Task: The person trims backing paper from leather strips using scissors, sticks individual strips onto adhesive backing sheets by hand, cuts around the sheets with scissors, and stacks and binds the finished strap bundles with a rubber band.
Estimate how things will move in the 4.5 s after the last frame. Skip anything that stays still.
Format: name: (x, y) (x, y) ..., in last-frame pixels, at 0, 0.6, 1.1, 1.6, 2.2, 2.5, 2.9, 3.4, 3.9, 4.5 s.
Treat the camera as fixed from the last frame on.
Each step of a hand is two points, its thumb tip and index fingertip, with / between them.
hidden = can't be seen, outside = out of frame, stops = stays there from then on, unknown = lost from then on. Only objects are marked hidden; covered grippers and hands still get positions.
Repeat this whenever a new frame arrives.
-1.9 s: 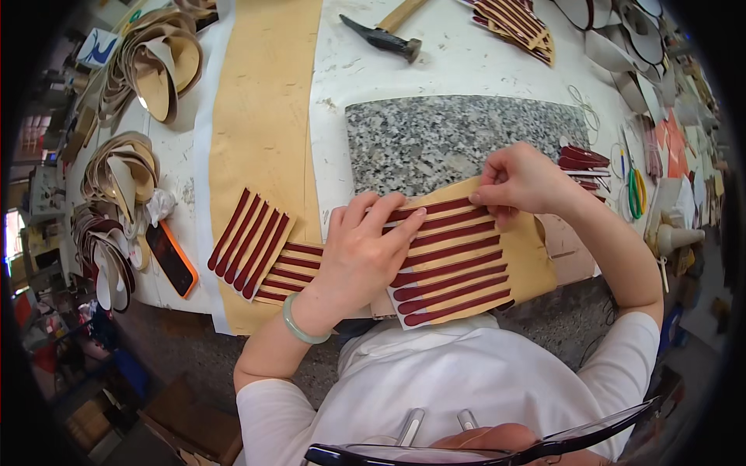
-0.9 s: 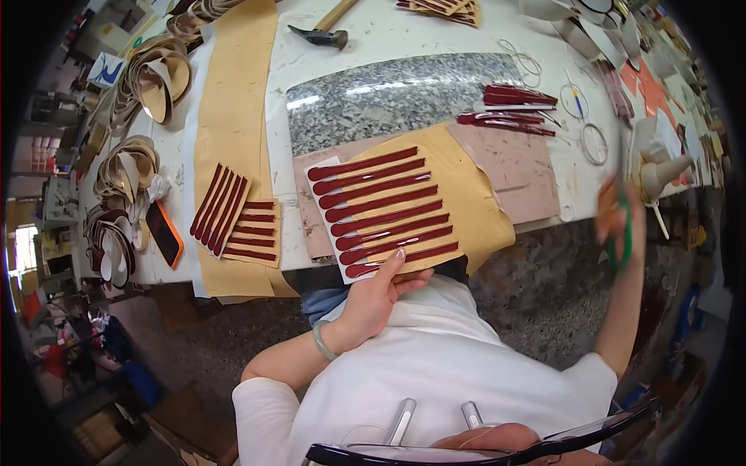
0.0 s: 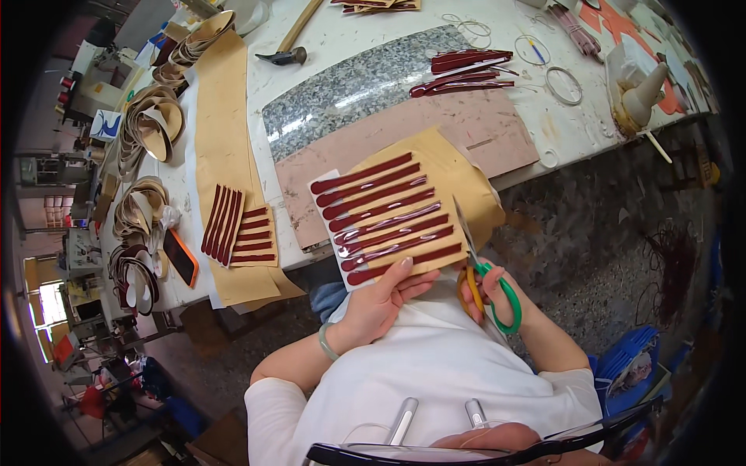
green and yellow scissors: (480, 274) (457, 253) (452, 238) (435, 239) (425, 180) (456, 221) (440, 287) (439, 282) (429, 276) (428, 267)
tan backing sheet with rows of burgundy strips: (387, 219) (387, 239) (382, 245) (334, 254) (370, 242) (353, 217) (358, 225) (367, 225) (381, 232) (377, 237)
left hand: (404, 260)/(419, 248) (399, 283)/(413, 275) (385, 289)/(388, 271) (333, 275)/(335, 243) (348, 254)/(352, 219) (346, 225)/(345, 207) (355, 239)/(352, 222) (366, 244)/(360, 228) (383, 254)/(378, 236) (378, 255)/(374, 234)
right hand: (498, 269)/(459, 278) (486, 240)/(453, 267) (492, 219)/(458, 250) (471, 240)/(444, 227) (429, 206)/(424, 163) (507, 227)/(467, 213) (458, 300)/(450, 297) (456, 289)/(453, 299) (451, 281)/(459, 304) (459, 252)/(449, 296)

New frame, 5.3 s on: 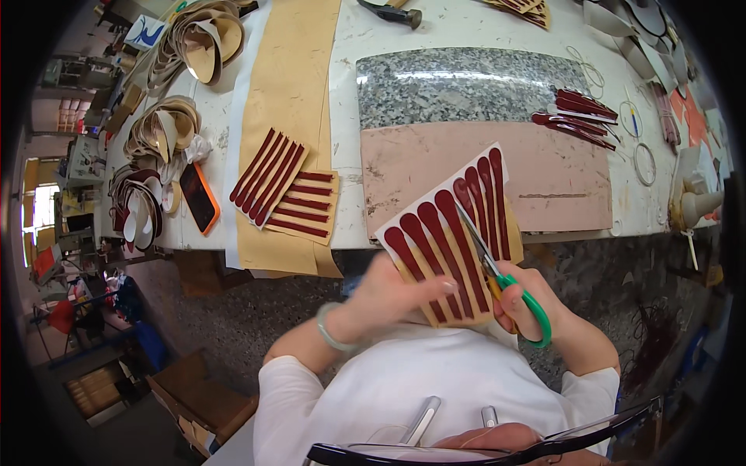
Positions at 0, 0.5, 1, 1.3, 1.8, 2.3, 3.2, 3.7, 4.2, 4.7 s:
green and yellow scissors: (499, 280) (498, 287) (494, 278) (491, 270) (636, 189) (647, 154) (645, 146) stops
tan backing sheet with rows of burgundy strips: (449, 245) (449, 264) (447, 274) (445, 282) (475, 236) (478, 231) (261, 190) (285, 204) (441, 16) (474, 25)
tan backing piece with four burgundy strips: hidden hidden hidden (470, 208) (478, 172) (470, 178) hidden hidden hidden hidden
small tan card of burgundy strips: (304, 205) (304, 205) (304, 205) (304, 205) (304, 205) (304, 205) (304, 205) (314, 229) hidden hidden
long tan adhesive sheet with white edge: (289, 93) (289, 93) (289, 93) (289, 93) (289, 93) (289, 93) (289, 93) (289, 93) (284, 118) (260, 109)
left hand: (443, 270)/(443, 237) (429, 224)/(435, 229) (432, 232)/(438, 238) (428, 234)/(432, 238) (461, 181)/(456, 169) (460, 190)/(454, 179) (234, 185)/(219, 162) (250, 202)/(253, 191) (256, 198)/(230, 186) (187, 168)/(207, 151)
right hand: (508, 286)/(489, 294) (503, 305)/(474, 280) (482, 291)/(478, 280) (485, 285)/(475, 263) (667, 215)/(608, 172) (647, 156)/(662, 148) (292, 184)/(266, 162) (296, 219)/(291, 192) (449, 26)/(420, 2) (555, 70)/(554, 62)

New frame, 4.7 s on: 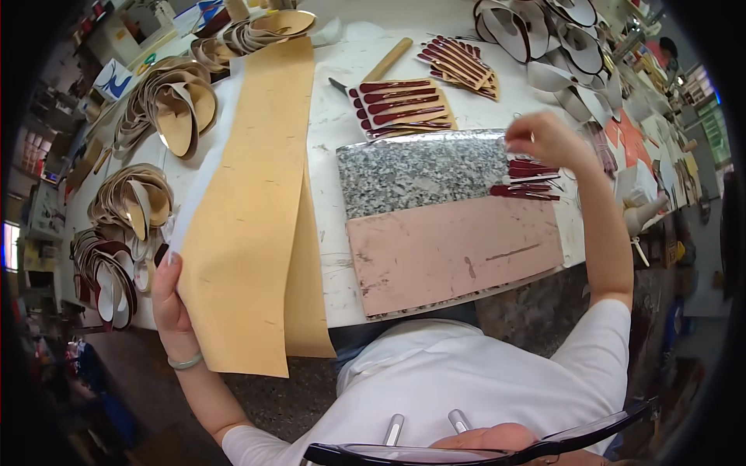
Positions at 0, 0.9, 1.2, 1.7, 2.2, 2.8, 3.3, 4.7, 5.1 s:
long tan adhesive sheet with white edge: (251, 198) (314, 194) (362, 141) (412, 195) stops
burgundy leather strip: hidden hidden hidden (502, 202) (492, 197) (505, 200) (503, 233) (421, 298) (437, 291)
left hand: (178, 255)/(195, 237) (222, 118)/(243, 113) (225, 31)/(227, 18) (396, 158)/(401, 122) (468, 229)/(470, 202) (496, 206)/(495, 193) (504, 238)/(503, 234) (395, 301)/(393, 291) (392, 307)/(413, 301)
right hand: (511, 149)/(510, 141) (400, 293)/(367, 250) (476, 226)/(458, 188) (520, 205)/(519, 192) (504, 203)/(503, 194) (516, 198)/(513, 190) (527, 237)/(525, 230) (419, 296)/(432, 304) (464, 284)/(474, 281)

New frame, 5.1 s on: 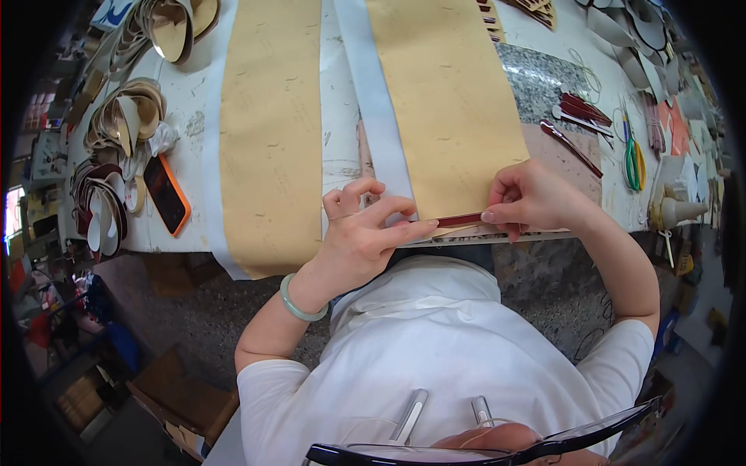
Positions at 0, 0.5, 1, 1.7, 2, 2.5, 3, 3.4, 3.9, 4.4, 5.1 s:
burgundy leather strip: (571, 149) (561, 138) (510, 220) (471, 191) (468, 208) (424, 220) (449, 215) stops
burgundy leather strip: hidden hidden hidden hidden hidden hidden hidden (575, 120) (528, 160) (498, 239) (488, 229)
left hand: (400, 231)/(426, 227) (403, 233)/(430, 232) (477, 226)/(485, 218) (391, 175)/(397, 173) (415, 215)/(417, 207) (394, 216)/(394, 201) (396, 230)/(422, 225) (391, 231)/(421, 222) (492, 196)/(499, 187) (483, 244)/(492, 238) (440, 237)/(445, 236)
right hand: (489, 218)/(502, 216) (555, 145)/(560, 133) (512, 223)/(508, 210) (579, 304)/(592, 291) (470, 225)/(477, 206) (431, 219)/(442, 226) (489, 214)/(505, 214) (569, 122)/(569, 112) (535, 165)/(534, 156) (513, 248)/(510, 237) (495, 242)/(508, 220)

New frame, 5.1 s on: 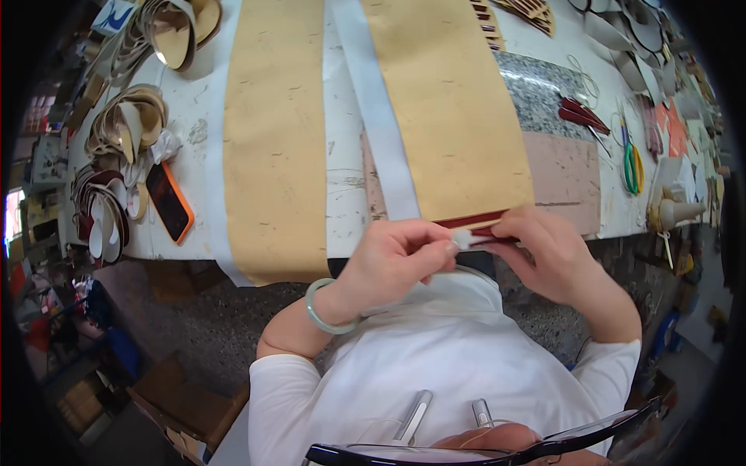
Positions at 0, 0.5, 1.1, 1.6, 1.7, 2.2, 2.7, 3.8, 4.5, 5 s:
burgundy leather strip: (490, 238) (433, 210) (454, 209) stops
burgundy leather strip: hidden hidden hidden (567, 115) (562, 113) (576, 116) (575, 112) (464, 195) (437, 68) (456, 121)
burgundy leather strip: hidden hidden hidden hidden hidden hidden hidden (541, 142) (528, 164) (531, 162)
left hand: (443, 246)/(448, 245) (381, 199)/(388, 187) (395, 224)/(423, 215) (394, 219)/(424, 213) (399, 221)/(424, 208) (198, 234)/(179, 223) (198, 231)/(186, 220) (445, 205)/(458, 199) (315, 119)/(332, 105) (380, 155)/(397, 147)
right hand: (496, 250)/(509, 228) (430, 211)/(441, 218) (492, 208)/(507, 209) (571, 121)/(573, 115) (566, 116)/(567, 110) (575, 118)/(575, 109) (577, 120)/(573, 109) (474, 204)/(464, 188) (601, 255)/(603, 249) (534, 180)/(538, 150)

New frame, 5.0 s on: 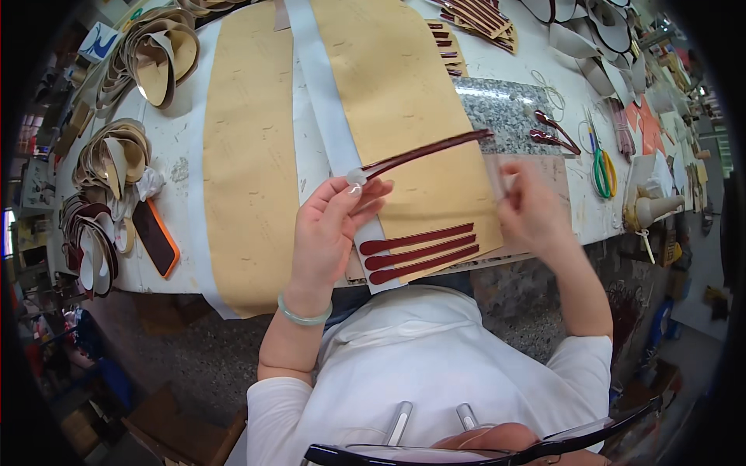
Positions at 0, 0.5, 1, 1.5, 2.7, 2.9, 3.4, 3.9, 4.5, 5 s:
burgundy leather strip: (422, 151) (432, 200) (410, 227) (420, 224) hidden hidden (416, 238) stops
burgundy leather strip: (497, 184) (533, 159) (533, 159) (533, 159) (444, 236) (436, 240) (368, 189) (393, 223) (388, 217) (415, 213)
left hand: (351, 188)/(367, 180) (367, 214)/(372, 197) (359, 226)/(362, 211) (362, 239)/(391, 229) (418, 241)/(425, 232) (419, 239)/(426, 234) (295, 188)/(307, 186) (352, 218)/(359, 206) (358, 223)/(359, 208) (360, 240)/(390, 226)
right hand: (504, 200)/(506, 171) (429, 215)/(434, 197) (398, 226)/(411, 228) (453, 217)/(470, 218) (457, 239)/(447, 227) (445, 235)/(439, 226) (569, 288)/(577, 280) (404, 222)/(414, 221) (395, 222)/(407, 226) (449, 218)/(466, 216)

